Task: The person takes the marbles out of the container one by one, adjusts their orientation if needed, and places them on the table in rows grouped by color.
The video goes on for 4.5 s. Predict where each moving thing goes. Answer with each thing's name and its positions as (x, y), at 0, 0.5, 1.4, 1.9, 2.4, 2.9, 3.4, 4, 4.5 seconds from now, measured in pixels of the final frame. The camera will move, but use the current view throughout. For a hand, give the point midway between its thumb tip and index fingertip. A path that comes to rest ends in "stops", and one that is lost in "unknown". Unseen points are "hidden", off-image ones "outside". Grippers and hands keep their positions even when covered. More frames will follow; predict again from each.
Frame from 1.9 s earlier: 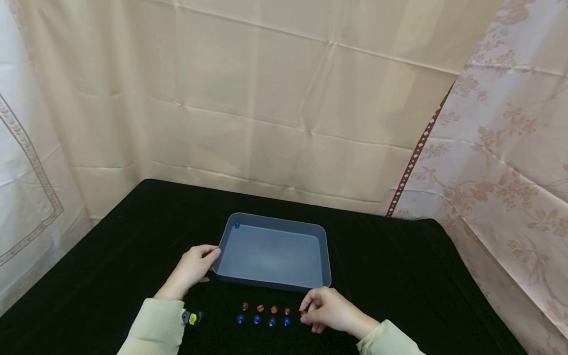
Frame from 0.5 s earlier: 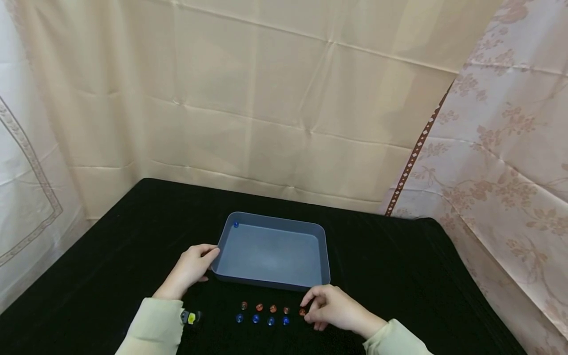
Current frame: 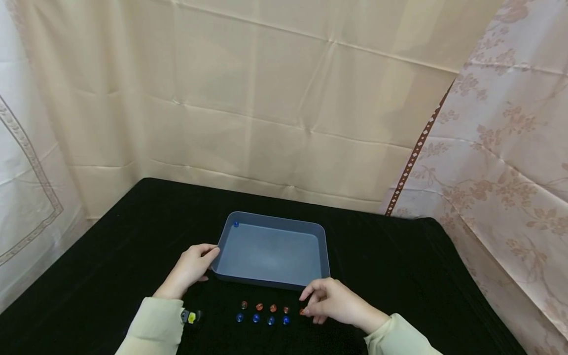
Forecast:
right hand: (303, 305) (298, 302) (290, 280) (288, 268) (283, 255) (279, 244) (276, 235) (268, 227) (261, 224)

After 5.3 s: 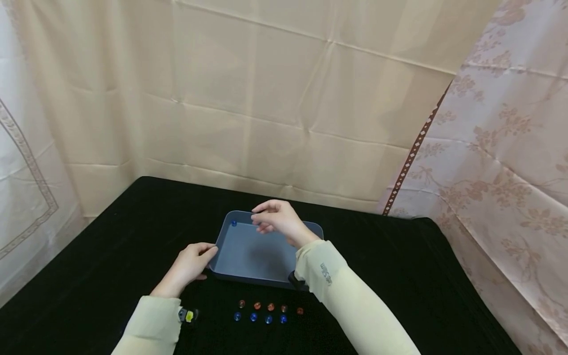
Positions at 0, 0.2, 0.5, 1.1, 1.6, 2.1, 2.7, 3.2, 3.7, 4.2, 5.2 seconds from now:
right hand: (253, 215) (252, 214) (249, 213) (248, 216) (244, 223) (240, 223) (235, 223) (234, 225) (231, 228) stops

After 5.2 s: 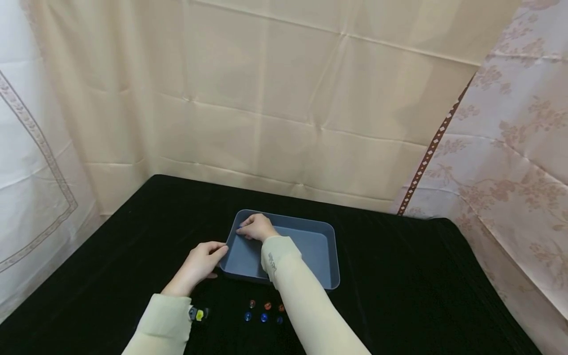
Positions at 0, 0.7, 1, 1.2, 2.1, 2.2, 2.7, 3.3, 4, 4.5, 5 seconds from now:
blue glass marble: (242, 224) (243, 225) (244, 222) (246, 220) (254, 217) (255, 216) (260, 217) (268, 226) (277, 238) (277, 253) (279, 273)
right hand: (239, 230) (242, 225) (244, 224) (246, 222) (257, 215) (257, 215) (260, 218) (270, 228) (278, 239) (277, 254) (279, 275)

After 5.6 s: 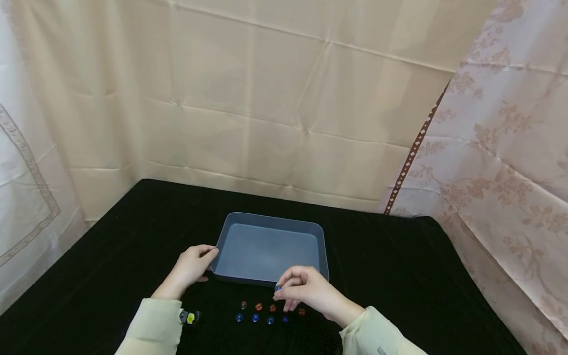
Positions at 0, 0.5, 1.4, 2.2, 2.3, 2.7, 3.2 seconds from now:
blue glass marble: (278, 289) (286, 299) (298, 310) (303, 320) (303, 320) (302, 321) hidden
right hand: (278, 291) (286, 301) (299, 312) (302, 321) stops

